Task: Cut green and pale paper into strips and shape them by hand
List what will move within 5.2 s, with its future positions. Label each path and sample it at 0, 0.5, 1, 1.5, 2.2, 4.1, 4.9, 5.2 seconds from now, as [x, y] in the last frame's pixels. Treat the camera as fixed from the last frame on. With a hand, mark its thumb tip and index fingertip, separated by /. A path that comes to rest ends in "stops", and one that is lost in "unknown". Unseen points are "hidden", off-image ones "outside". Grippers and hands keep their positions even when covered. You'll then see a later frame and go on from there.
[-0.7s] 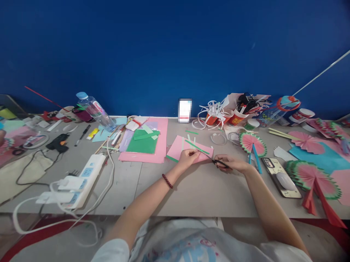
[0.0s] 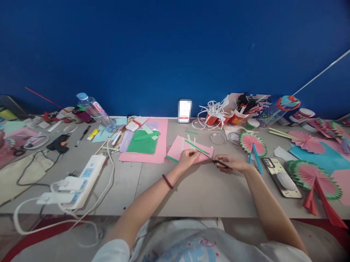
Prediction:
black-handled scissors: [218, 162] [217, 162] [217, 162] [217, 162] [217, 162] [217, 151] [214, 156] [214, 155]
pink sheet with green edge: [183, 149] [183, 149] [183, 149] [183, 149] [183, 149] [188, 154] [192, 160] [192, 160]
left hand: [200, 153]/[198, 159] [200, 153]/[198, 158] [200, 153]/[199, 158] [200, 153]/[200, 158] [200, 153]/[200, 158] [206, 161]/[205, 167] [201, 150]/[200, 151] [196, 146]/[196, 148]
right hand: [216, 163]/[220, 165] [216, 163]/[220, 165] [216, 163]/[220, 165] [217, 163]/[221, 165] [216, 163]/[221, 165] [216, 156]/[217, 155] stops

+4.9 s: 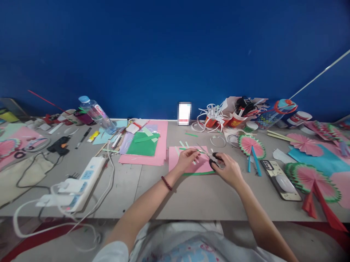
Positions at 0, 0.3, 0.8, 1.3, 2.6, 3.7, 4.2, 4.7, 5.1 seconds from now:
black-handled scissors: [213, 158] [214, 157] [219, 157] [219, 158] [219, 145] [192, 161] [192, 165] stops
pink sheet with green edge: [191, 162] [191, 162] [191, 162] [191, 162] [192, 145] [162, 147] stops
long green paper strip: [201, 153] [201, 153] [201, 153] [204, 152] [190, 134] hidden hidden hidden hidden
left hand: [201, 153]/[200, 154] [196, 149]/[195, 151] [186, 138]/[186, 141] [200, 156]/[200, 152] [212, 153]/[208, 160] [184, 158]/[188, 155] [170, 152]/[172, 146] [166, 153]/[165, 143] [178, 148]/[172, 140]
right hand: [212, 163]/[214, 157] [213, 163]/[215, 158] [216, 157]/[219, 159] [216, 159]/[219, 160] [214, 150]/[217, 145] [192, 164]/[189, 165] [191, 168]/[188, 167] stops

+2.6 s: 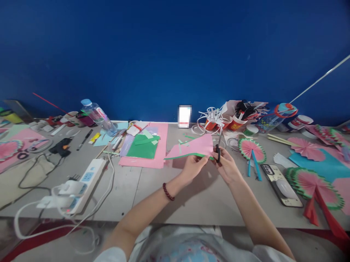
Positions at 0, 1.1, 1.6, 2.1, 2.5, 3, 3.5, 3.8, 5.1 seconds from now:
black-handled scissors: [218, 149] [191, 165] [191, 169] stops
pink sheet with green edge: [191, 148] [162, 150] stops
left hand: [211, 157]/[207, 164] [183, 161]/[187, 159] [169, 155]/[171, 149] [165, 156]/[165, 146] [178, 151]/[172, 143] [173, 161]/[174, 151] [172, 162]/[178, 152] [172, 162]/[178, 151] [171, 163]/[175, 153]
right hand: [213, 153]/[216, 149] [191, 168]/[188, 168] [190, 172]/[187, 170] stops

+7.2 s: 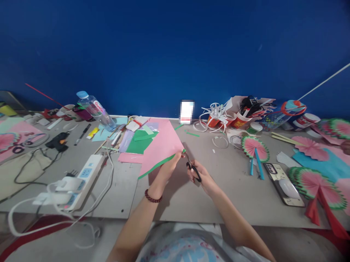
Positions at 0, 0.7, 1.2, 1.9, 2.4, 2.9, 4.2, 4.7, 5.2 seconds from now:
black-handled scissors: [191, 166] [192, 165] [192, 166] [192, 166] [198, 158] [204, 155] [195, 160] [204, 153] [191, 166]
pink sheet with green edge: [162, 148] [163, 149] [163, 149] [163, 149] [163, 149] [175, 176] [178, 174] [178, 174] [178, 170]
left hand: [180, 152]/[183, 155] [180, 152]/[184, 157] [180, 151]/[184, 155] [181, 152]/[184, 156] [182, 152]/[185, 156] [204, 173]/[203, 184] [186, 155]/[185, 158] [158, 139]/[157, 145] [147, 141]/[146, 149]
right hand: [190, 168]/[189, 168] [190, 168]/[191, 169] [189, 168]/[191, 169] [189, 168]/[192, 170] [197, 160]/[197, 165] [203, 161]/[206, 154] [198, 162]/[197, 158] [203, 159]/[204, 155] [197, 170]/[196, 167]

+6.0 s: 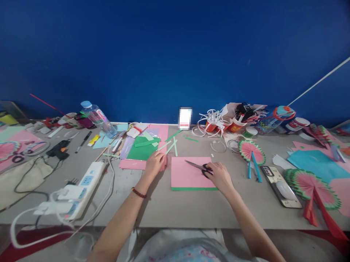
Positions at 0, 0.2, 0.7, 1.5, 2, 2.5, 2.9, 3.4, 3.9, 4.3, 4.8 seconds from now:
black-handled scissors: [201, 168] [200, 165] [194, 153] [196, 151] stops
pink sheet with green edge: [192, 174] [191, 171] [187, 158] stops
pale green paper strip: [171, 147] [165, 147] [164, 146] [174, 156] [183, 145] [182, 141] [183, 143] [183, 141] [184, 140] [186, 138] [176, 135]
white tape strip: hidden hidden hidden hidden hidden hidden [214, 149] [192, 132] [189, 137] [191, 139] [195, 134]
left hand: [163, 156]/[166, 157] [160, 153]/[161, 153] [160, 152]/[159, 153] [175, 156]/[175, 158] [183, 146]/[182, 144] [181, 138]/[178, 141] [181, 136]/[178, 139] [179, 138]/[177, 139] [180, 140]/[179, 141] [184, 142]/[186, 143] [174, 134]/[173, 135]
right hand: [206, 171]/[205, 170] [205, 167]/[203, 166] [199, 155]/[199, 155] [190, 153]/[188, 149] [183, 147]/[184, 150] [204, 144]/[202, 144] [217, 153]/[216, 154] [197, 138]/[197, 139] [192, 142]/[191, 143] [193, 141]/[190, 137] [195, 137]/[196, 140]

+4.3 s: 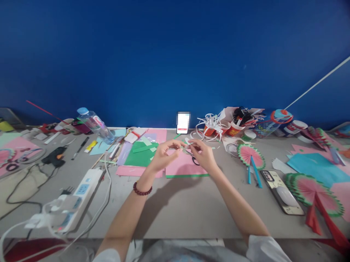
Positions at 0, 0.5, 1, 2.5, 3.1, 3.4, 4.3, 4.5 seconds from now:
pale green paper strip: [183, 146] [173, 142] [181, 147] stops
white tape strip: [189, 144] [193, 140] [185, 151] stops
left hand: [182, 148]/[183, 149] [172, 140]/[170, 141] [179, 145]/[179, 145] [179, 146]/[181, 147] stops
right hand: [191, 146]/[188, 143] [193, 143]/[194, 146] [185, 151]/[187, 156] [186, 150]/[188, 155] stops

